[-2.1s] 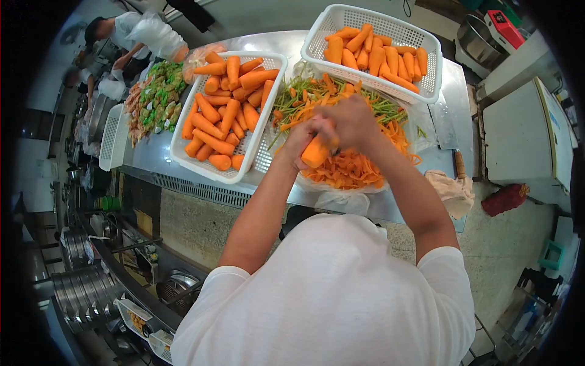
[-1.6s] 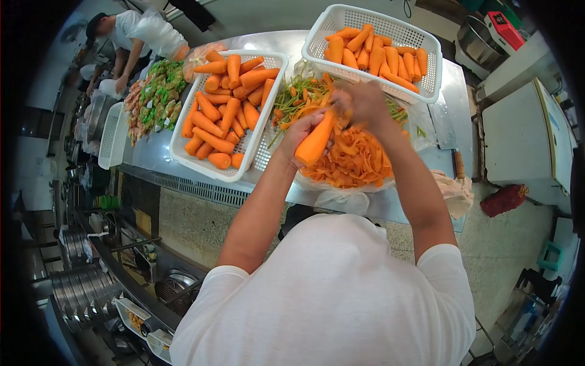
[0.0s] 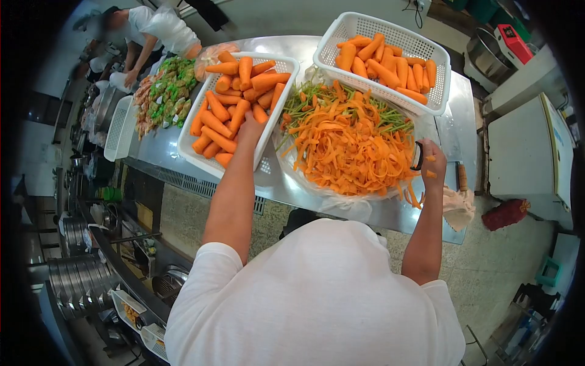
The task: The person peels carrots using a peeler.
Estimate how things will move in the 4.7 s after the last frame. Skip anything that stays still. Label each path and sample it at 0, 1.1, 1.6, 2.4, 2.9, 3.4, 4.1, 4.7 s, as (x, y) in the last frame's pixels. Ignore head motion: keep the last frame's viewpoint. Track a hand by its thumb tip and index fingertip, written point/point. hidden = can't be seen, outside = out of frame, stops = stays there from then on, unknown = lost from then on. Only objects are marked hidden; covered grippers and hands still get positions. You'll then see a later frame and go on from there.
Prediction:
black vegetable peeler: (418, 156) (369, 140) (364, 122) (366, 114) (365, 114) (361, 118) (355, 134) (376, 119)
thick orange carrot: (260, 113) (342, 147) (339, 143) (339, 138) (339, 139) (337, 139) (332, 144) (341, 132)
left hand: (272, 114)/(252, 112) (340, 137)/(344, 131) (341, 126)/(346, 132) (333, 114)/(347, 120) (333, 115)/(345, 121) (335, 117)/(345, 124) (325, 121)/(342, 134) (350, 121)/(347, 119)
right hand: (426, 138)/(419, 143) (375, 110)/(375, 116) (365, 98)/(367, 107) (364, 93)/(367, 102) (365, 94)/(371, 106) (361, 98)/(366, 107) (358, 101)/(361, 113) (380, 102)/(382, 117)

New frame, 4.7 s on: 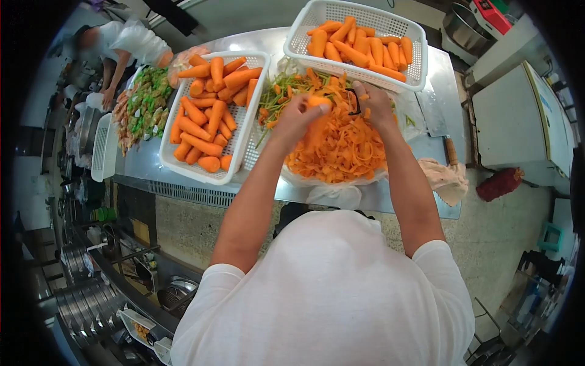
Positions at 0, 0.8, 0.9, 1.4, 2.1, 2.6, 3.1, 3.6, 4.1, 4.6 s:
black vegetable peeler: (354, 102) (324, 141) (339, 107) (337, 103) (321, 131) (312, 139) (330, 113) (349, 94) (347, 93) (332, 119)
thick orange carrot: (317, 119) (317, 132) (316, 131) (311, 134) (306, 125) (307, 133) (308, 131) (311, 133) (314, 132) (310, 129)
left hand: (326, 107)/(323, 105) (309, 99)/(328, 106) (311, 103)/(329, 113) (307, 109)/(324, 116) (299, 99)/(317, 103) (306, 101)/(321, 103) (305, 106)/(324, 114) (309, 110)/(323, 116) (312, 110)/(326, 113) (306, 106)/(325, 111)
right hand: (356, 84)/(360, 99) (317, 119)/(316, 110) (329, 90)/(329, 82) (329, 86)/(329, 79) (311, 105)/(313, 98) (311, 110)/(313, 101) (321, 96)/(322, 88) (340, 81)/(343, 77) (342, 79)/(345, 80) (325, 96)/(328, 89)

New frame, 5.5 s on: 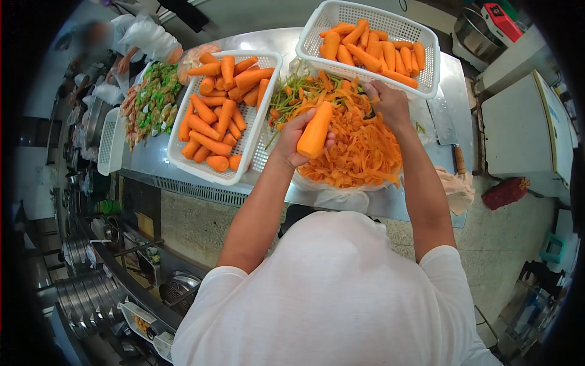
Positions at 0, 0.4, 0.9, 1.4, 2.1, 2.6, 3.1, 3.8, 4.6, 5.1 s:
black vegetable peeler: (369, 105) (375, 110) (350, 121) (348, 111) (352, 111) (348, 116) (374, 127) (384, 155) (384, 143) (355, 129)
thick orange carrot: (315, 131) (320, 129) (333, 138) (329, 141) (323, 143) (322, 141) (322, 132) (356, 47) stops
long slender orange carrot: (204, 128) (204, 128) (204, 128) (204, 128) (204, 128) (204, 128) (204, 128) (204, 128) (247, 117) (337, 147)
left hand: (309, 108)/(327, 113) (316, 107)/(331, 111) (339, 152)/(339, 125) (339, 143)/(343, 124) (329, 135)/(340, 129) (327, 134)/(339, 127) (331, 117)/(343, 119) (236, 144)/(228, 126) (236, 108)/(247, 104) (331, 124)/(340, 128)
right hand: (367, 86)/(369, 87) (372, 90)/(374, 91) (343, 101)/(347, 96) (340, 96)/(345, 92) (351, 94)/(356, 93) (349, 101)/(355, 102) (378, 108)/(382, 118) (390, 134)/(390, 147) (389, 122)/(390, 134) (357, 100)/(362, 111)

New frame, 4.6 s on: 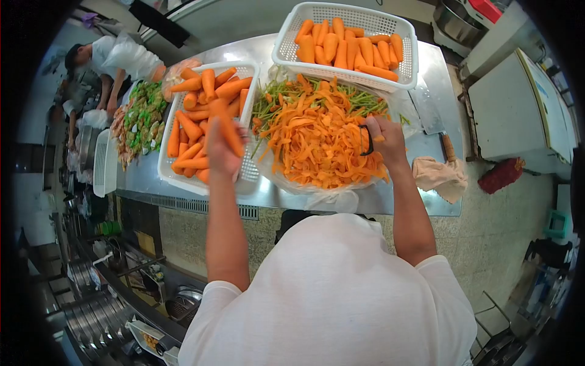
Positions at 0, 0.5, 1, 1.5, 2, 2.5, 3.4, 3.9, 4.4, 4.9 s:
black vegetable peeler: (367, 139) (335, 128) (329, 120) (332, 122) (332, 120) (334, 113) (350, 110) (353, 122) (338, 94) (335, 100)
long slender orange carrot: (228, 128) (317, 148) (314, 140) (316, 141) (314, 142) (314, 144) (312, 141) (291, 108) (313, 134) (311, 128)
left hand: (217, 121)/(228, 115) (310, 127)/(320, 130) (307, 120)/(318, 124) (311, 119)/(323, 125) (309, 121)/(321, 126) (308, 118)/(322, 122) (315, 112)/(320, 116) (273, 97)/(295, 97) (308, 117)/(325, 123) (309, 115)/(319, 117)
right hand: (368, 118)/(372, 129) (334, 100)/(340, 110) (325, 92)/(333, 102) (330, 92)/(337, 105) (327, 96)/(333, 105) (334, 86)/(338, 98) (350, 91)/(356, 101) (351, 95)/(351, 99) (331, 78)/(331, 78) (328, 84)/(329, 84)

